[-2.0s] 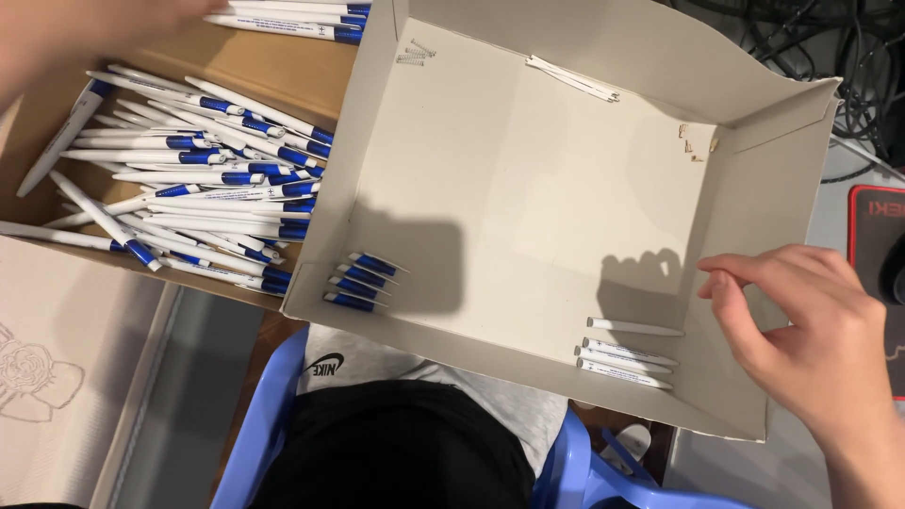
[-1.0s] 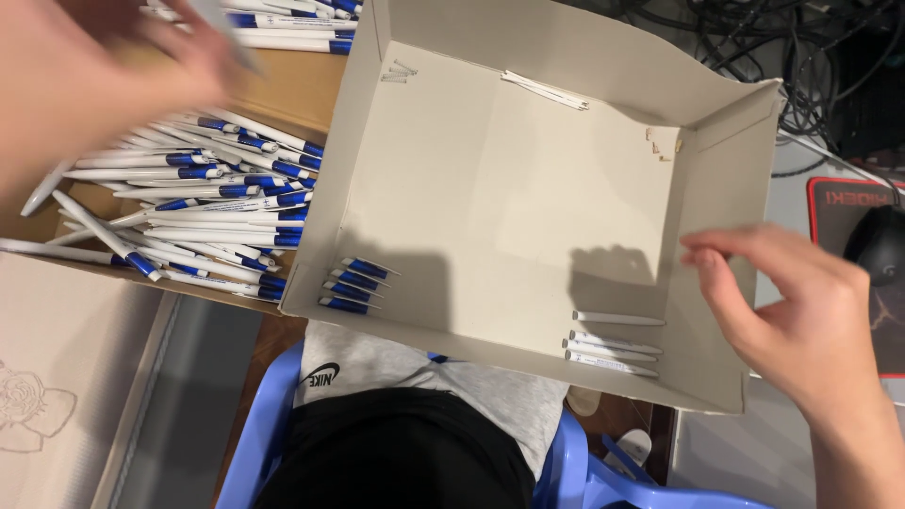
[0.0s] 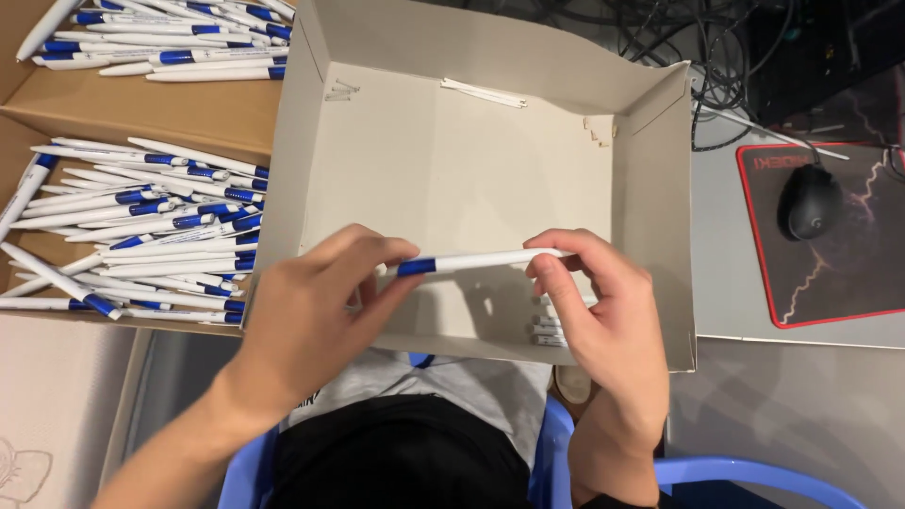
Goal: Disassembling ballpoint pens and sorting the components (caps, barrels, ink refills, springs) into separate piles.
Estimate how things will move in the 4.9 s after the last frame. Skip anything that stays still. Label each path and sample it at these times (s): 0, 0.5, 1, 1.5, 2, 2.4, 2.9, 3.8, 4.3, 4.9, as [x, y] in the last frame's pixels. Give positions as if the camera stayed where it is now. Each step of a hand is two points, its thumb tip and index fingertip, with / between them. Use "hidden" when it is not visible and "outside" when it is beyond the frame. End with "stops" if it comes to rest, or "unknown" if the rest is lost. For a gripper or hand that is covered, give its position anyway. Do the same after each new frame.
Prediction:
left hand: [411, 279]/[412, 261] [429, 276]/[428, 262] [432, 251]/[424, 236] [428, 257]/[428, 237] [428, 258]/[434, 249] [436, 274]/[425, 271] [433, 265]/[442, 237] [432, 271]/[442, 252] stops
right hand: [541, 261]/[528, 257] [525, 260]/[516, 239] [525, 251]/[513, 249] [518, 261]/[502, 249] [521, 260]/[517, 265] [527, 262]/[521, 271] [523, 257]/[517, 266] [520, 257]/[517, 267] [517, 257]/[508, 259] [511, 262]/[510, 263]

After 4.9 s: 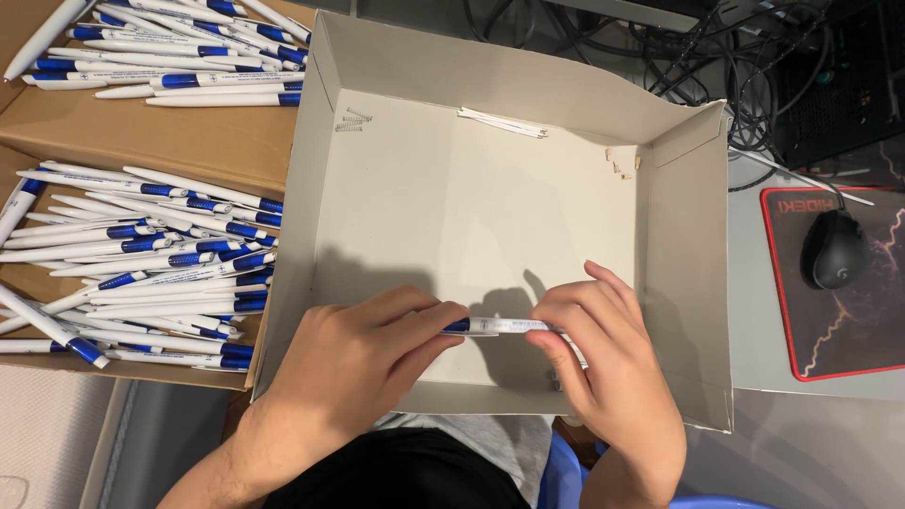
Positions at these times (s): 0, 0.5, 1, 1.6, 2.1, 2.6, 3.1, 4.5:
white ballpoint pen barrel: [512, 325] [514, 328] [512, 329] [505, 331] [505, 331] [509, 333] [524, 319] [625, 321]
blue pen cap with white clip: hidden hidden hidden hidden hidden hidden [452, 322] [389, 305]
left hand: [453, 336]/[461, 314] [452, 338]/[463, 319] [452, 339]/[466, 318] [452, 340]/[466, 321] [454, 341]/[466, 318] [459, 348]/[470, 328] [446, 337]/[462, 313] [378, 333]/[399, 274]
right hand: [538, 329]/[535, 326] [534, 333]/[535, 328] [527, 337]/[529, 320] [527, 336]/[520, 327] [524, 338]/[514, 313] [528, 337]/[523, 324] [543, 325]/[535, 310] [625, 326]/[612, 350]

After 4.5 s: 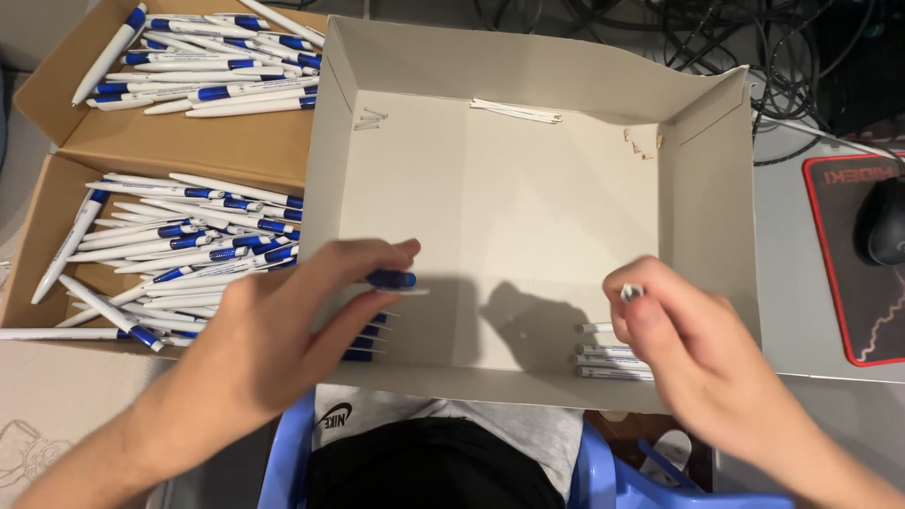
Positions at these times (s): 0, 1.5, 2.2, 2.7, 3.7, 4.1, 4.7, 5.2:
white ballpoint pen barrel: [632, 294] [546, 324] [544, 318] [547, 309] hidden hidden hidden hidden
blue pen cap with white clip: [392, 280] [531, 277] [522, 277] [519, 281] hidden hidden hidden hidden
left hand: [383, 306]/[400, 251] [517, 296]/[546, 269] [506, 284]/[549, 255] [510, 296]/[541, 267] [364, 306]/[379, 307] [318, 302]/[366, 308] [306, 291]/[342, 312] [453, 301]/[453, 278]
right hand: [630, 298]/[621, 325] [533, 268]/[534, 321] [522, 263]/[513, 304] [525, 264]/[497, 305] [619, 112]/[647, 157] [639, 122]/[669, 165] [627, 130]/[665, 167] [535, 257]/[554, 248]

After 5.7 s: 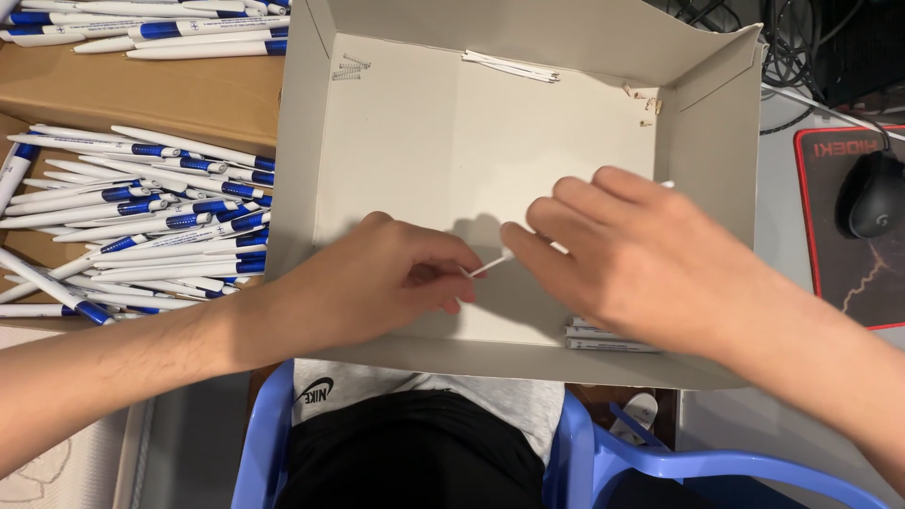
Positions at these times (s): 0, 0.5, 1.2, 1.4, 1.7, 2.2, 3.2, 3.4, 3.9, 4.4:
white ballpoint pen barrel: [560, 247] [587, 230] [588, 309] [588, 309] [587, 311] [588, 310] stops
thin white ink refill: [489, 264] [468, 271] [454, 271] [453, 270] [453, 271] [473, 285] hidden hidden hidden [510, 69]
small metal spring: hidden [496, 267] [483, 271] [484, 269] [484, 270] [511, 280] [567, 281] [565, 285] [563, 280] [597, 239]
left hand: [468, 288]/[478, 293] [426, 274]/[441, 286] [410, 273]/[418, 278] [410, 272]/[417, 279] [410, 274]/[415, 281] [417, 285]/[443, 280] [432, 83]/[458, 97] [466, 61]/[487, 87] [470, 60]/[491, 87] [566, 276]/[552, 261]
right hand: [548, 226]/[532, 233] [574, 225]/[575, 221] [605, 316]/[608, 312] [607, 315]/[608, 314] [603, 329]/[606, 316] [549, 266]/[545, 302] [586, 292]/[584, 294] [588, 293]/[582, 295] [585, 289]/[582, 291] [598, 254]/[593, 254]

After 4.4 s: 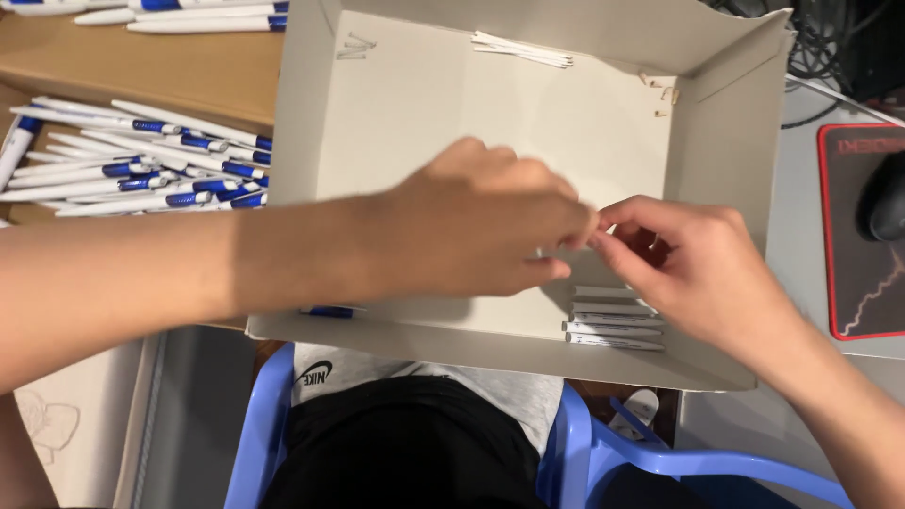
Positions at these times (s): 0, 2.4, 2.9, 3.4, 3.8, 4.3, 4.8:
small metal spring: [597, 226] [341, 55] stops
white ballpoint pen with blue cap: [208, 25] hidden [199, 38] [297, 102] [495, 232] [528, 220] [517, 211]
right hand: [597, 242]/[591, 242] [632, 292]/[624, 288] [627, 295]/[621, 291] [625, 265]/[620, 265] [547, 261]/[535, 232] [560, 229]/[544, 220] [562, 217]/[552, 222]

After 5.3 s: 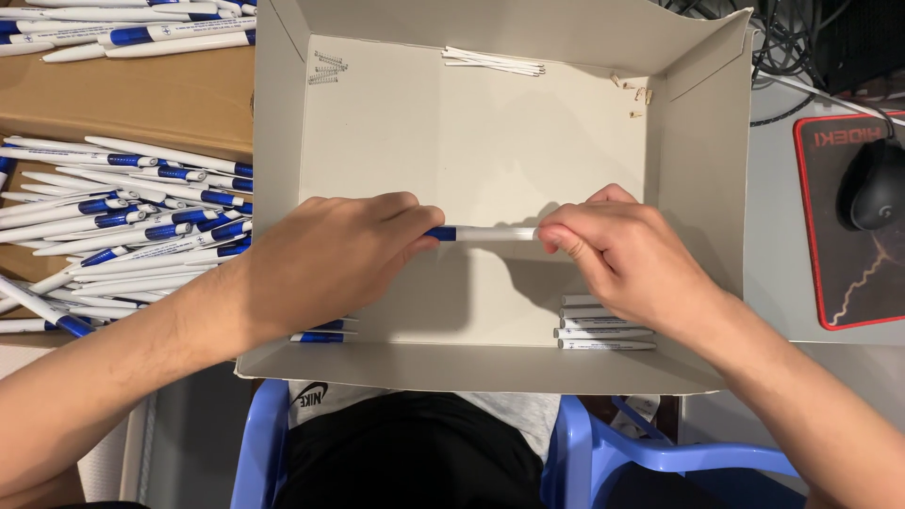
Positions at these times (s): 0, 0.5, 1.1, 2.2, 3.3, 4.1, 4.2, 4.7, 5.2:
white ballpoint pen with blue cap: [501, 233] [499, 234] [504, 246] [508, 268] [502, 241] [516, 244] [516, 249] [515, 238] [508, 243]
left hand: [425, 247]/[427, 226] [427, 234]/[410, 255] [435, 245]/[437, 231] [447, 255]/[468, 248] [431, 235]/[436, 213] [440, 256]/[442, 242] [439, 254]/[441, 238] stops
right hand: [552, 231]/[555, 254] [552, 231]/[551, 258] [546, 249]/[543, 263] [533, 290]/[530, 294] [540, 258]/[533, 241] [547, 255]/[554, 246] [547, 257]/[551, 245] [562, 246]/[564, 236] [566, 242]/[562, 251]

